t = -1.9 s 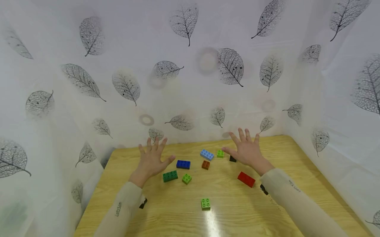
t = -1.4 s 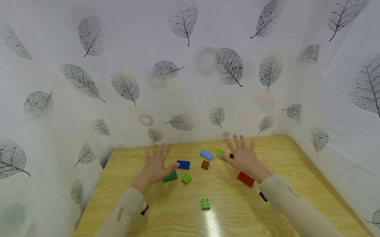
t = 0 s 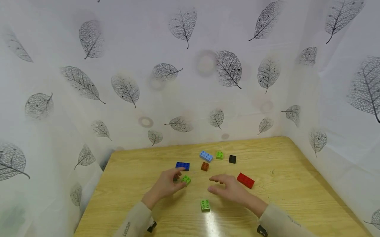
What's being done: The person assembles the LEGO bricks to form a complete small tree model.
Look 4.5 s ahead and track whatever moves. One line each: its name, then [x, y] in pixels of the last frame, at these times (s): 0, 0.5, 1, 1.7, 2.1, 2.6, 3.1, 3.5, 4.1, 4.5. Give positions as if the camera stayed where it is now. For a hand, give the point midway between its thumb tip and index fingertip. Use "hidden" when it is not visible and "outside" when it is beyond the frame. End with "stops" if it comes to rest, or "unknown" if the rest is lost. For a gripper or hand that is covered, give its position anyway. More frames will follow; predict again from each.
lime green square brick: [186, 180] [186, 180] [188, 180] [188, 181] [189, 182] [191, 183] [195, 187] [199, 192] [202, 196] [203, 197]
left hand: [185, 177] [186, 180] [187, 180] [187, 182] [188, 184] [191, 185] [195, 189] [199, 195] [202, 200] [203, 201]
right hand: [209, 184] [206, 197] [205, 204] stops

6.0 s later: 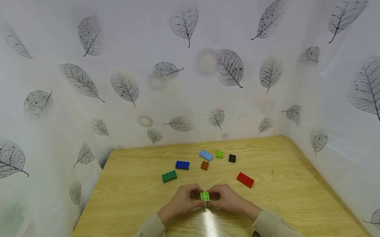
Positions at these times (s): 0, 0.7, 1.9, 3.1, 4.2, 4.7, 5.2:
lime green square brick: [220, 154] [220, 154] [220, 154] [220, 155] [218, 154] [214, 162] [210, 172]
right hand: [205, 201] [205, 203] [214, 174] [222, 154] [220, 154] [216, 162] [212, 173]

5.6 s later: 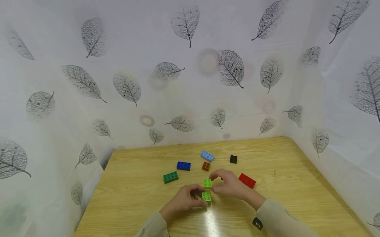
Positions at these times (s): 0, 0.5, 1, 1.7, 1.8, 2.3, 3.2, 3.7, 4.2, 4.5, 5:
lime green square brick: [208, 184] [206, 192] [206, 194] [206, 195] [206, 195] [206, 194] [207, 194] [207, 192] stops
left hand: [206, 198] [206, 199] [206, 199] [205, 195] [205, 195] [205, 196] [206, 195] [196, 184] [176, 174] [174, 175] [173, 176]
right hand: [210, 184] [208, 194] [208, 196] [208, 197] [209, 198] [208, 198] [207, 197] [206, 194] stops

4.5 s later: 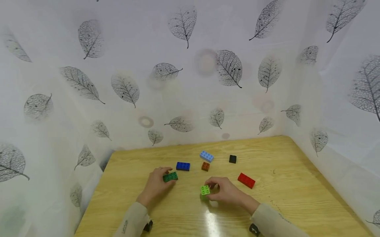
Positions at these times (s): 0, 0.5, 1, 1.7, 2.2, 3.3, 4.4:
dark green long brick: [170, 177] [169, 176] [176, 177] [190, 184] [194, 187] [197, 189] [197, 189]
left hand: [173, 176] [173, 177] [179, 178] [193, 185] [199, 189] [200, 192] [200, 191]

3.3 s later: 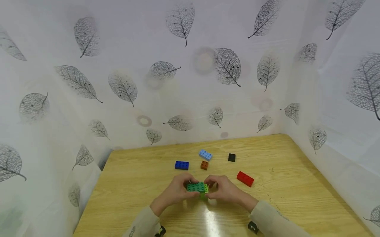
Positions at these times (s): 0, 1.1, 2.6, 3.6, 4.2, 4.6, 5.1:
right hand: [203, 191] [204, 191] [199, 190] [200, 191] [200, 190] [202, 190] [222, 177]

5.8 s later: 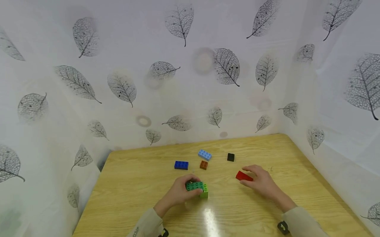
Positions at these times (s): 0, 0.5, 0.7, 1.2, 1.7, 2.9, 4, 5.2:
red long brick: [244, 177] [244, 177] [244, 177] [243, 176] [233, 175] [214, 181] [212, 184] [211, 185]
right hand: [241, 175] [245, 179] [244, 179] [243, 178] [233, 176] [214, 183] [209, 186] [208, 187]

